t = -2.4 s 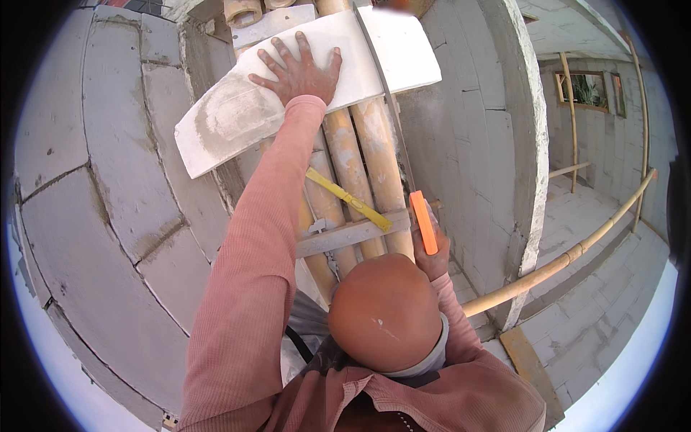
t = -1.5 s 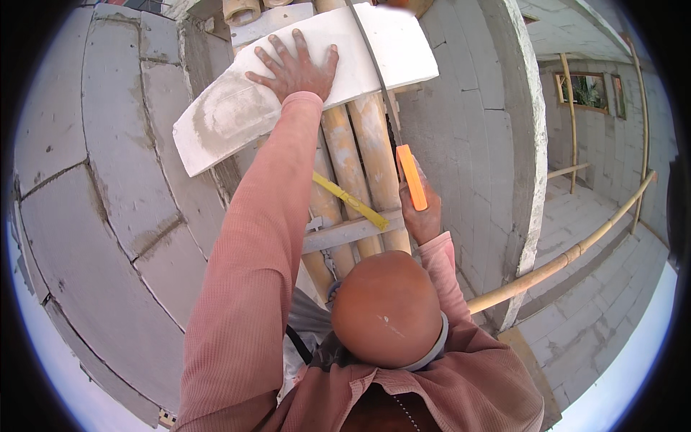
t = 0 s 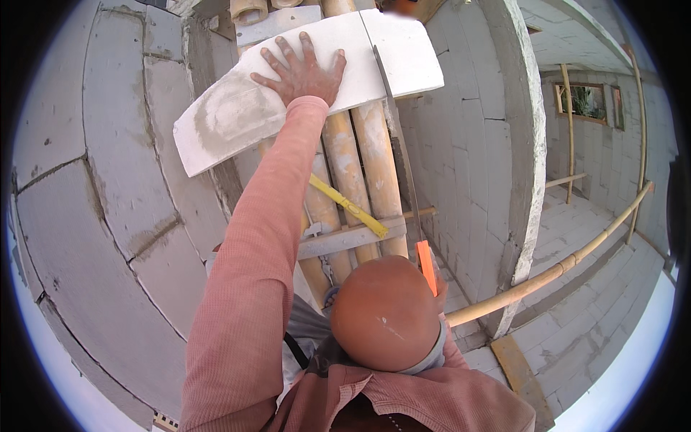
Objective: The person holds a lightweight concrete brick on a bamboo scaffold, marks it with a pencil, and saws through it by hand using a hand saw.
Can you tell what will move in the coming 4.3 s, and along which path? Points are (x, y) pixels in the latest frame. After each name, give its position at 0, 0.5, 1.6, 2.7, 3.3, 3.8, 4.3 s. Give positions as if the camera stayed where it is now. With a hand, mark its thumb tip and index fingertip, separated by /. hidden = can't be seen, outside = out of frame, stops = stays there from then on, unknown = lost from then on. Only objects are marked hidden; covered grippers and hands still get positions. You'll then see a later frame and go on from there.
hand saw with orange handle: (410, 192) (405, 164) (407, 179) (402, 119) (411, 174) (404, 160) (395, 121)
right hand: (416, 249)/(423, 228) (416, 235)/(423, 213) (416, 259)/(422, 237) (413, 194)/(418, 170) (421, 242)/(427, 221) (421, 236)/(427, 213) (419, 204)/(424, 182)

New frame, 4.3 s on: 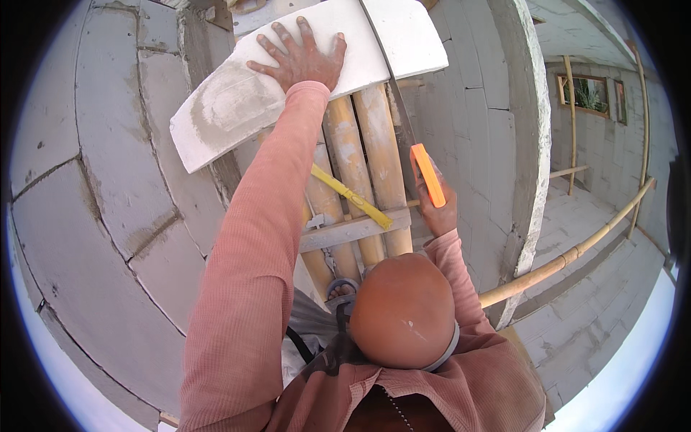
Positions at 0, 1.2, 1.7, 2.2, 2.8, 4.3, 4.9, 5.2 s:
hand saw with orange handle: (401, 110) (416, 147) (407, 120) (418, 133) (453, 109) (526, 269) (495, 1) outside
right hand: (425, 195)/(430, 172) (428, 215)/(433, 194) (422, 197)/(428, 176) (427, 224)/(441, 201) (460, 214)/(473, 192) (452, 324)/(462, 317) (534, 82)/(528, 61) outside

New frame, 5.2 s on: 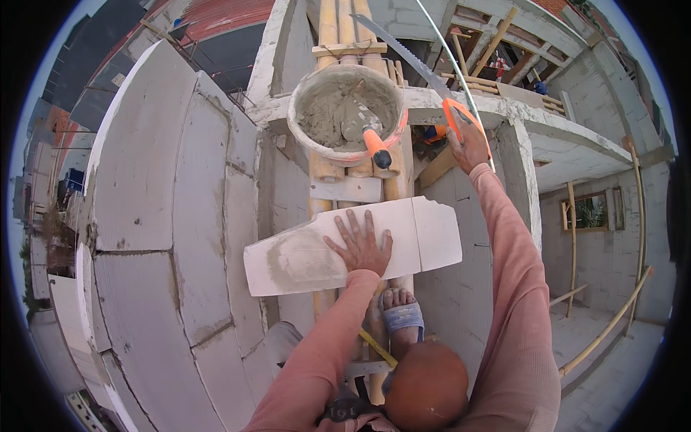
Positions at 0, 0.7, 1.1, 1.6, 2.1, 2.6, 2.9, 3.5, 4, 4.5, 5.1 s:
hand saw with orange handle: (426, 76) (354, 47) hidden hidden hidden hidden hidden hidden hidden hidden hidden
large white concrete block: (334, 249) (334, 249) (334, 249) (347, 248) (338, 254) (338, 255) (347, 270) (328, 312) (323, 309) (324, 307) (328, 298)
small white concrete block end piece: (438, 234) (438, 234) (438, 234) (440, 233) (445, 230) (444, 228) (440, 228) (419, 256) (412, 248) (416, 251) (461, 237)
claw hammer with yellow handle: (369, 340) (369, 340) (369, 340) (369, 340) (360, 330) (409, 283) (486, 231) (458, 234) (450, 253) (445, 250) (473, 270)
right hand: (449, 133)/(453, 112) (374, 101)/(374, 88) (386, 91)/(386, 75) (451, 220)/(458, 221) (359, 336)/(368, 326) (396, 289)/(398, 284) (477, 226)/(478, 230) (452, 237)/(454, 239) (436, 263)/(440, 251) (434, 246)/(437, 234) (476, 248)/(462, 244)

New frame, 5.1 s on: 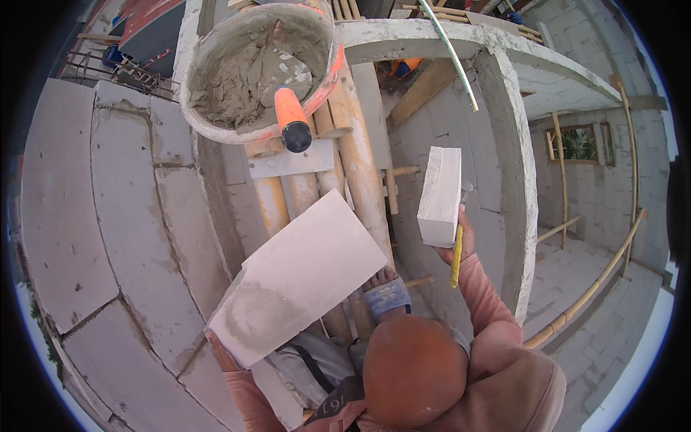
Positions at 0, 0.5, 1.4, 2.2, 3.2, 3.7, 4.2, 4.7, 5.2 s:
large white concrete block: (302, 278) (302, 266) (304, 276) (316, 235) (323, 232) (322, 236) (322, 237) (322, 237) (320, 232)
small white concrete block end piece: (439, 197) (420, 73) (368, 40) (338, 5) (338, 5) (338, 5) (338, 5) (338, 5) hidden
claw hammer with yellow handle: (459, 232) (441, 103) (402, 24) (424, 208) (292, 2) (329, 10) (368, 22) (408, 39) (379, 277)
left hand: (206, 331)/(221, 314) (204, 299)/(221, 288) (208, 309)/(225, 295) (223, 266)/(241, 259) (228, 267)/(238, 267) (230, 268)/(240, 268) (226, 270)/(237, 268) (225, 269)/(237, 264) (223, 262)/(239, 266)
right hand: (460, 206)/(442, 201) (440, 78)/(435, 75) (392, 21)/(402, 17) (409, 206)/(412, 197) (294, 11)/(292, 1) (278, 15)/(276, 4) (298, 27)/(294, 10) (421, 64)/(427, 61) (406, 275)/(401, 260)

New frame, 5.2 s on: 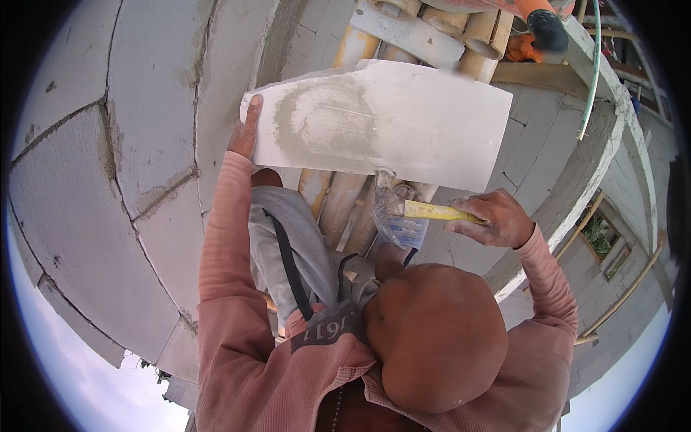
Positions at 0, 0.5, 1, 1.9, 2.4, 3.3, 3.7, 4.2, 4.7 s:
large white concrete block: (376, 122) (381, 123) (379, 121) (365, 126) (359, 121) (431, 247) (418, 313) outside (211, 429)
claw hammer with yellow handle: (423, 211) (367, 224) (374, 197) (358, 217) stops
left hand: (255, 97)/(266, 111) (263, 96)/(267, 110) (259, 96)/(266, 109) (274, 102)/(282, 110) (283, 111)/(295, 103) (379, 312)/(333, 263) (366, 383)/(342, 376) (246, 406)/(277, 344) (207, 395)/(285, 356)
right hand: (453, 228)/(455, 209) (377, 225)/(377, 222) (360, 229)/(347, 223) (443, 124)/(436, 68) (451, 118)/(474, 65) (471, 149)/(486, 174) (491, 255)/(497, 238) outside unknown

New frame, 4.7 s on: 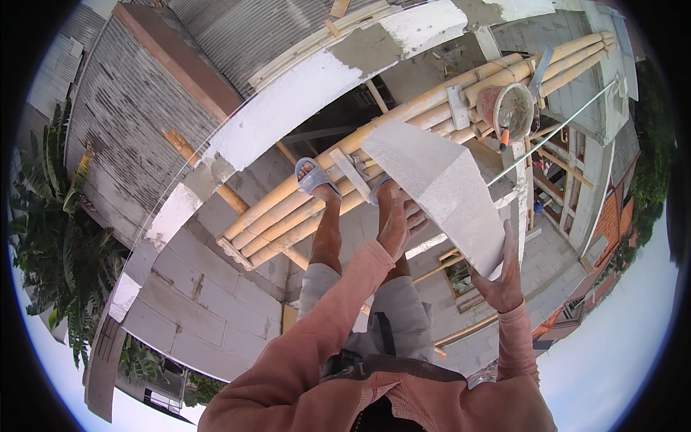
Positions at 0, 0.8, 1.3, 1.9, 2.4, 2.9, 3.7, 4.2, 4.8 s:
large white concrete block: (443, 192) (233, 280) (194, 272) (190, 251) (187, 242) (180, 228) (181, 216) (182, 210) (162, 232)
left hand: (402, 193)/(411, 190) (212, 283)/(228, 252) (178, 275)/(187, 248) (170, 254)/(175, 232) (161, 248)/(168, 225) (149, 241)/(158, 217) (146, 261)/(158, 232) (141, 263)/(155, 233) (133, 289)/(116, 290)
right hand: (476, 270)/(507, 222) (258, 321)/(212, 310) (188, 319)/(156, 312) (184, 289)/(148, 283) (169, 279)/(141, 270) (152, 286)/(131, 255) (146, 274)/(132, 257) (144, 270)/(133, 257) (219, 201)/(165, 190)

